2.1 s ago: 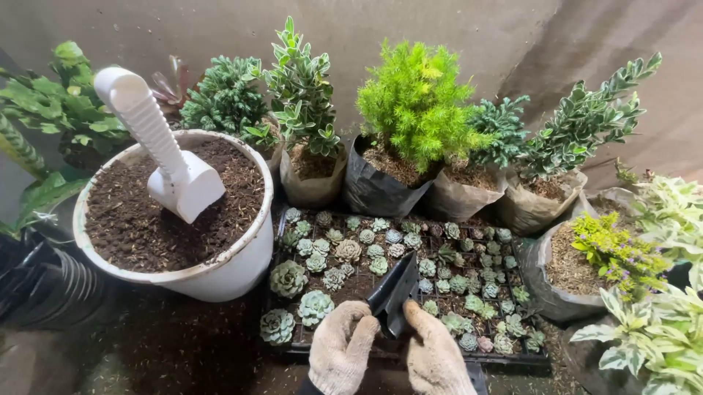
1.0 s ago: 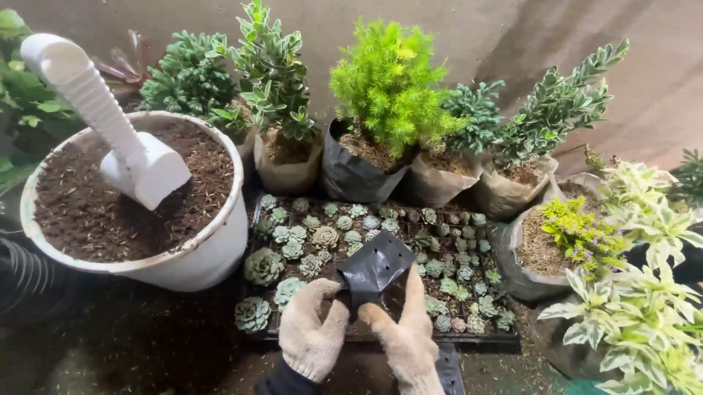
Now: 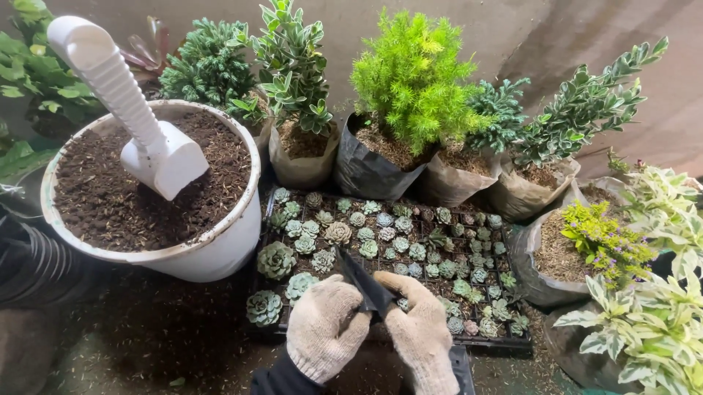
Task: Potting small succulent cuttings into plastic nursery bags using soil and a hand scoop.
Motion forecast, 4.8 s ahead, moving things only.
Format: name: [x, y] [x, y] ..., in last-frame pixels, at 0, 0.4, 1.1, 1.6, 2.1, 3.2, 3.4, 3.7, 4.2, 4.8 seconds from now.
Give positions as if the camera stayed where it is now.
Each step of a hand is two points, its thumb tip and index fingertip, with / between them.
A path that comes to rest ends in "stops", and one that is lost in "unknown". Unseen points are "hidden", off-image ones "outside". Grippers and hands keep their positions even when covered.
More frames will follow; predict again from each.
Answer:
small black plastic nursery bag: [368, 285] [369, 284] [375, 280] [384, 290] [392, 298] [360, 318] [359, 310] [359, 314] [366, 322] [370, 316]
left hand: [368, 305]/[365, 309] [358, 301]/[342, 291] [347, 301]/[350, 269] [384, 316]/[378, 282] [364, 322]/[345, 273] [322, 275]/[344, 286] [321, 276]/[332, 274] [314, 279]/[350, 267] [329, 286]/[355, 273] [358, 353]/[355, 275]
right hand: [371, 291]/[376, 276] [406, 304]/[399, 266] [387, 345]/[411, 298] unknown

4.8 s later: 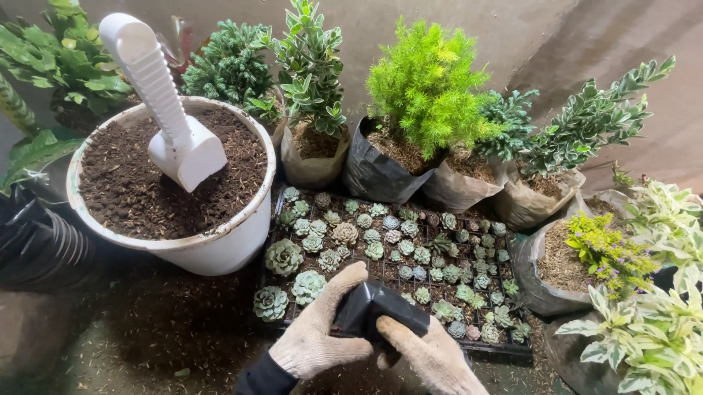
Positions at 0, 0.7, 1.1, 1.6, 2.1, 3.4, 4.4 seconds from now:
small black plastic nursery bag: [379, 313] [366, 312] [358, 313] [354, 307] [306, 313] [283, 306] [270, 306]
white plastic hand scoop: [170, 117] [170, 117] [170, 117] [170, 117] [170, 117] [317, 172] [259, 199]
left hand: [367, 348]/[365, 273] [345, 330]/[342, 290] [326, 312]/[331, 288] [338, 348]/[300, 280] [334, 340]/[333, 278] [299, 345]/[271, 295] [289, 344]/[266, 298]
right hand: [379, 323]/[374, 322] [397, 355]/[378, 326] [392, 343]/[390, 340] [376, 315]/[378, 319] [302, 296]/[297, 283] [305, 183]/[318, 135] [296, 247]/[289, 183]

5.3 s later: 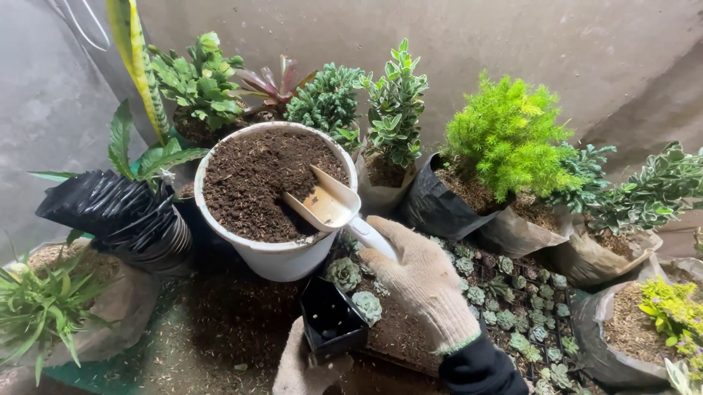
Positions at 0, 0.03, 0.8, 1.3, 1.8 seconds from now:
small black plastic nursery bag: [332, 319] [331, 319] [345, 317] [363, 322] [385, 343]
white plastic hand scoop: [343, 214] [343, 215] [368, 240] [450, 304] [507, 372]
left hand: [346, 359]/[327, 309] [346, 360]/[325, 308] [357, 356]/[336, 310] [371, 358]/[355, 315] [381, 378]/[390, 329]
right hand: [367, 254]/[366, 224] [368, 255]/[370, 224] [391, 285]/[392, 251] [484, 358]/[484, 319] outside/[549, 368]

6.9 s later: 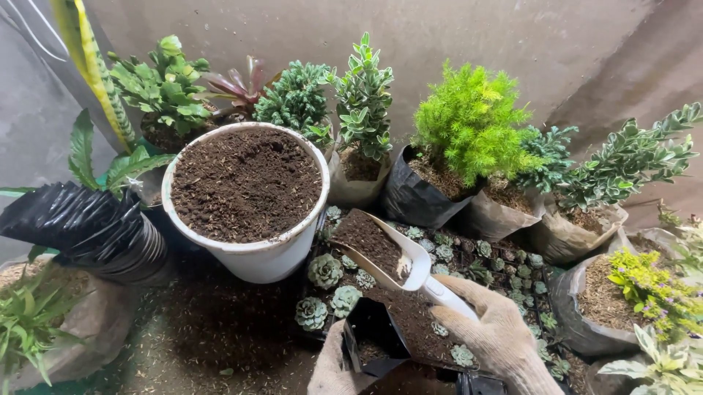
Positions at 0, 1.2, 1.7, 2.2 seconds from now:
white plastic hand scoop: [403, 269] [454, 340] [457, 339] [429, 267]
right hand: [439, 312]/[433, 282] [507, 360]/[480, 335] [508, 361]/[495, 336] [477, 303]/[465, 263]

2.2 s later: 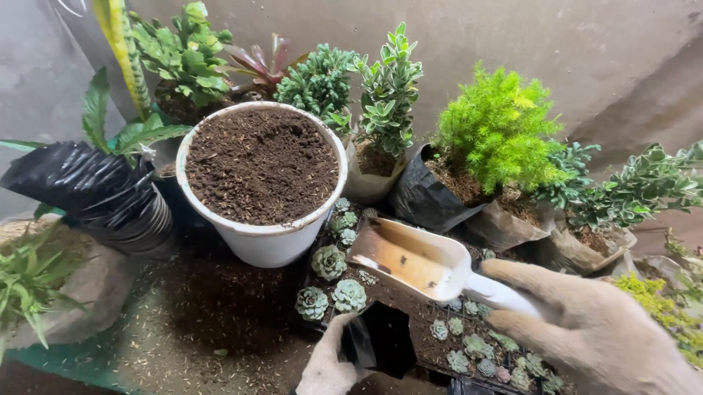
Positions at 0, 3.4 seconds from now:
small black plastic nursery bag: [380, 340] [360, 337]
white plastic hand scoop: [445, 274] [386, 241]
left hand: [377, 371]/[360, 323] [341, 348]/[345, 311]
right hand: [493, 317]/[482, 274] [417, 280]/[414, 250]

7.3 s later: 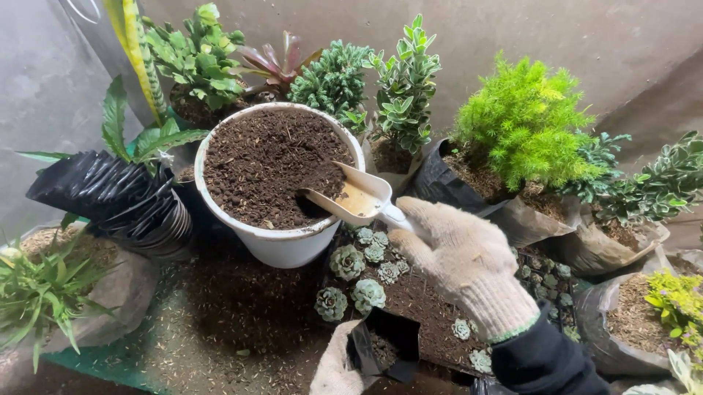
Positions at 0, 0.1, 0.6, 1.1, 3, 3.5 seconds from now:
white plastic hand scoop: [365, 202] [371, 207] [398, 236] [462, 297] [473, 243] [349, 187]
left hand: [368, 370]/[375, 326] [362, 365]/[370, 322] [376, 365]/[367, 321] [382, 358]/[368, 317] unknown
right hand: [391, 229]/[388, 213] [396, 250]/[391, 224] [427, 278]/[420, 241] [501, 341]/[485, 303] [519, 292]/[519, 267] [373, 200]/[383, 205]

